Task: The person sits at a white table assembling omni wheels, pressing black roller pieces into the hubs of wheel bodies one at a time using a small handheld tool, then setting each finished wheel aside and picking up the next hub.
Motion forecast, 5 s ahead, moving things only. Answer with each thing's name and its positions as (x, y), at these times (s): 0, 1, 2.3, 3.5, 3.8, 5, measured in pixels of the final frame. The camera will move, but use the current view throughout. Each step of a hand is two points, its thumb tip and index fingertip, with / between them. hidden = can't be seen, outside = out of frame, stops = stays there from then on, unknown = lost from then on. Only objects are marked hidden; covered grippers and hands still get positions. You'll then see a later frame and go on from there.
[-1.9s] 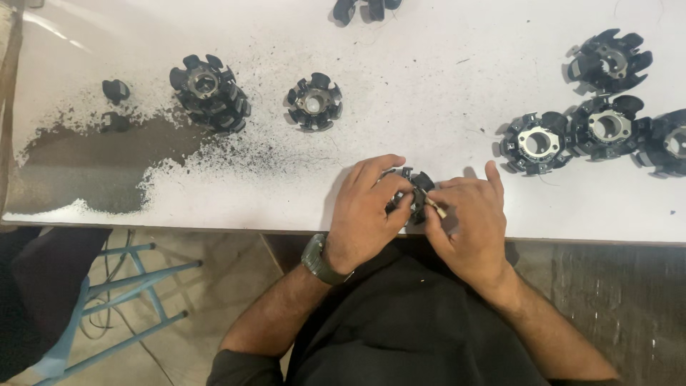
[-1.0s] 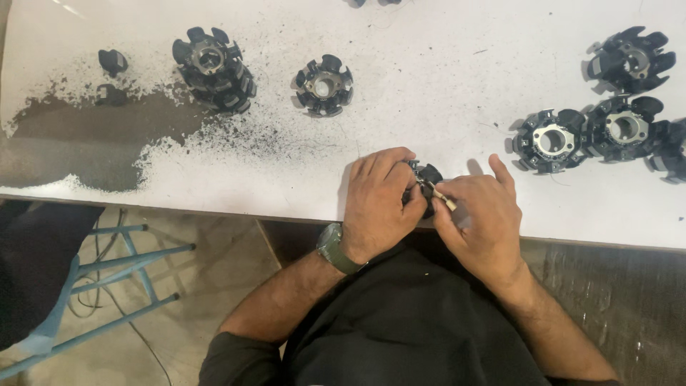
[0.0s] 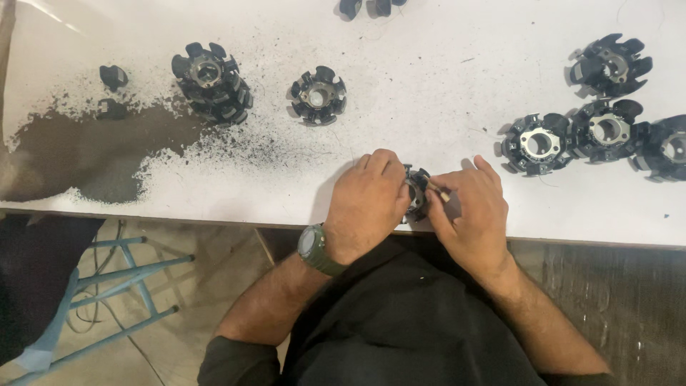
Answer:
small blade tool with cream handle: (441, 193) (434, 204) (477, 175) (425, 204) (422, 202) (428, 191)
black wheel hub with metal center: (411, 193) (417, 199) (470, 117) stops
black wheel hub with metal center: (317, 95) (317, 95) (317, 95) (397, 194) stops
left hand: (406, 190)/(399, 175) (404, 189)/(403, 176) (353, 104)/(285, 46) (395, 193)/(391, 185) (398, 199)/(397, 189) (390, 185)/(389, 167)
right hand: (432, 192)/(436, 183) (425, 205)/(429, 194) (472, 174)/(485, 165) (417, 203)/(419, 191) (417, 202)/(419, 192) (421, 189)/(426, 181)

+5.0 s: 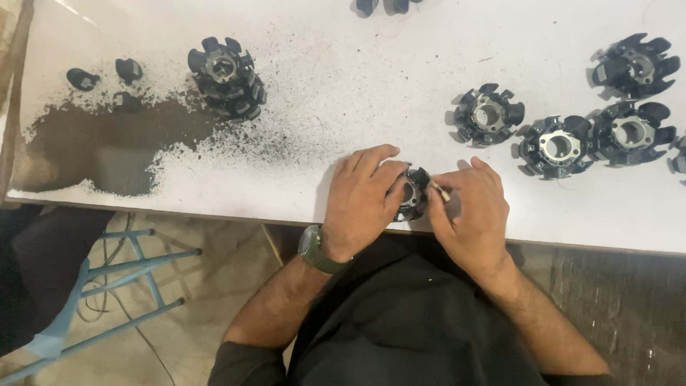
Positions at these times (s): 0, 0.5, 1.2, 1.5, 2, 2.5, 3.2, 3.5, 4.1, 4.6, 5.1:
small blade tool with cream handle: (441, 191) (439, 190) (434, 202) (427, 197) (501, 144) (528, 123) (537, 136) (474, 197) (436, 200) stops
black wheel hub with metal center: (408, 193) (412, 199) (408, 199) (408, 198) (476, 147) (503, 131) (509, 129) stops
black wheel hub with metal center: (221, 66) (221, 66) (221, 66) (221, 66) (221, 66) (232, 95) (406, 186) stops
left hand: (402, 184)/(402, 166) (402, 195)/(405, 184) (392, 193)/(391, 182) (394, 195)/(391, 185) (251, 76)/(210, 57) (287, 147)/(227, 37) (427, 220)/(427, 129) (418, 204)/(419, 179) (407, 190)/(406, 179) (413, 189)/(407, 182) (407, 188)/(403, 181)
right hand: (433, 189)/(439, 181) (430, 191)/(433, 181) (426, 199)/(428, 188) (422, 197)/(423, 190) (489, 145)/(496, 134) (519, 128)/(529, 121) (528, 137)/(542, 132) (471, 200)/(486, 191) (429, 200)/(433, 188) stops

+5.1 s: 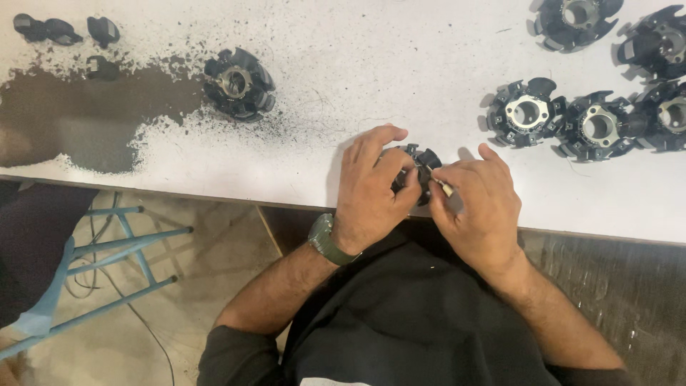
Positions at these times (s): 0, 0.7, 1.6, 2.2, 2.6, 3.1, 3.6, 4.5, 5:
small blade tool with cream handle: (442, 186) (441, 185) (439, 181) (446, 173) (444, 174) (436, 179) (434, 188) (565, 112) (502, 170)
black wheel hub with metal center: (414, 174) (414, 173) (412, 172) (410, 173) (411, 178) (412, 178) (413, 182) (538, 121) (547, 118)
black wheel hub with metal center: (237, 83) (237, 83) (237, 83) (237, 83) (237, 83) (237, 83) (237, 83) (237, 83) (409, 177)
left hand: (411, 173)/(407, 166) (417, 174)/(411, 168) (409, 167)/(403, 161) (400, 165)/(403, 149) (405, 165)/(404, 155) (399, 171)/(396, 157) (399, 179)/(401, 162) (256, 81)/(169, 33) (426, 209)/(408, 130)
right hand: (433, 182)/(441, 174) (435, 184)/(439, 173) (435, 179)/(436, 171) (436, 170)/(444, 161) (435, 173)/(439, 165) (428, 179)/(431, 169) (425, 182)/(427, 176) (558, 122)/(574, 123) (500, 177)/(519, 171)

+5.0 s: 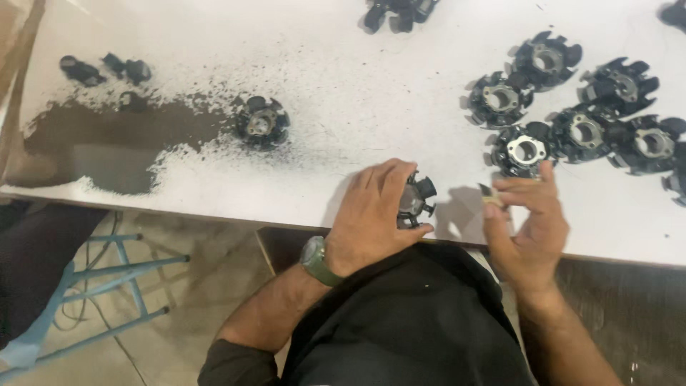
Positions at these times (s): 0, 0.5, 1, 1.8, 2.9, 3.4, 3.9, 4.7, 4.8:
small blade tool with cream handle: (491, 197) (445, 205) (449, 212) (441, 216) (446, 219) (442, 218) (449, 219) (463, 204) (454, 206)
left hand: (424, 232)/(405, 161) (417, 198)/(408, 195) (421, 214)/(412, 193) (414, 213)/(412, 204) (418, 212)/(412, 201) (418, 216)/(417, 208) (414, 204)/(409, 201) (401, 204)/(392, 186) (413, 209)/(404, 189)
right hand: (490, 203)/(506, 197) (439, 209)/(447, 200) (442, 209)/(449, 202) (434, 216)/(440, 206) (437, 217)/(443, 208) (435, 217)/(440, 207) (441, 218)/(449, 208) (454, 203)/(466, 197) (446, 204)/(455, 198)

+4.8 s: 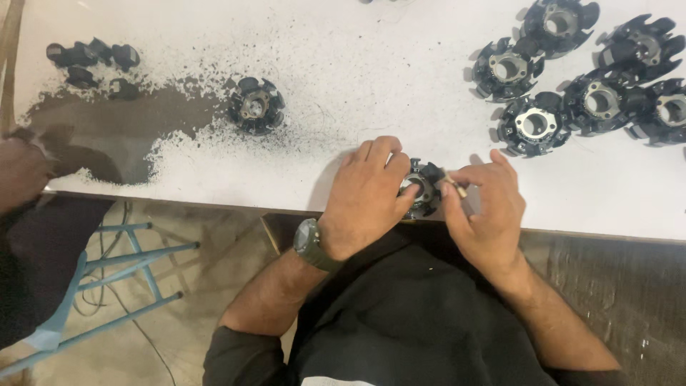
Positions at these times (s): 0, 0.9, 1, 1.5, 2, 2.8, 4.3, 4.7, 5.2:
small blade tool with cream handle: (456, 186) (449, 184) (449, 182) (443, 196) (443, 196) (547, 178) (432, 195) (434, 194) (428, 195)
black wheel hub with metal center: (417, 188) (418, 188) (418, 189) (420, 191) (421, 191) (521, 183) (553, 154) stops
black wheel hub with metal center: (255, 106) (255, 106) (255, 106) (255, 106) (255, 106) (255, 106) (406, 186) stops
left hand: (413, 190)/(403, 169) (402, 179)/(404, 170) (407, 189)/(411, 179) (407, 183)/(408, 171) (403, 188)/(408, 170) (291, 114)/(225, 65) (410, 194)/(407, 183) (404, 186)/(399, 182) (407, 187)/(398, 185)
right hand: (448, 183)/(457, 177) (437, 184)/(443, 176) (437, 183)/(442, 175) (434, 193)/(437, 185) (436, 190)/(441, 187) (540, 179)/(550, 179) (425, 195)/(429, 184) (428, 195)/(432, 184) (424, 193)/(424, 185)

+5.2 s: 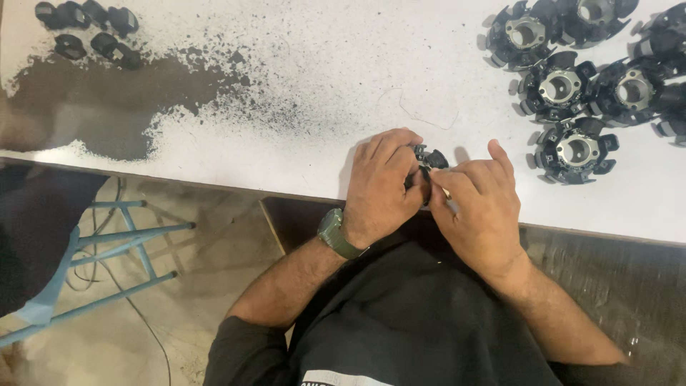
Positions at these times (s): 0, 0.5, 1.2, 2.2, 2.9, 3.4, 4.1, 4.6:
small blade tool with cream handle: (441, 187) (455, 177) (457, 187) (442, 190) (535, 109) stops
black wheel hub with metal center: (558, 88) (558, 88) (558, 88) (558, 88) (558, 88) (558, 88) outside outside
black wheel hub with metal center: (577, 150) (577, 150) (577, 150) (577, 150) (558, 155) (607, 198) outside outside
black wheel hub with metal center: (421, 175) (420, 177) (421, 180) (421, 178) (466, 137) (536, 103) (618, 92) outside
black wheel hub with metal center: (631, 91) (631, 91) (631, 91) (631, 91) (631, 91) (631, 91) (625, 102) (681, 165)
black wheel hub with metal center: (676, 112) (676, 112) (676, 112) (676, 112) (676, 112) (676, 112) (676, 112) (669, 170)
left hand: (418, 177)/(410, 175) (415, 172)/(415, 148) (415, 166)/(414, 156) (401, 172)/(397, 165) (489, 174)/(482, 86) (549, 142)/(586, 62) (614, 138)/(678, 52) (671, 201)/outside
right hand: (436, 185)/(437, 177) (446, 176)/(453, 166) (440, 183)/(448, 177) (434, 181)/(433, 172) (518, 184)/(556, 166) (572, 225)/(603, 211) outside outside

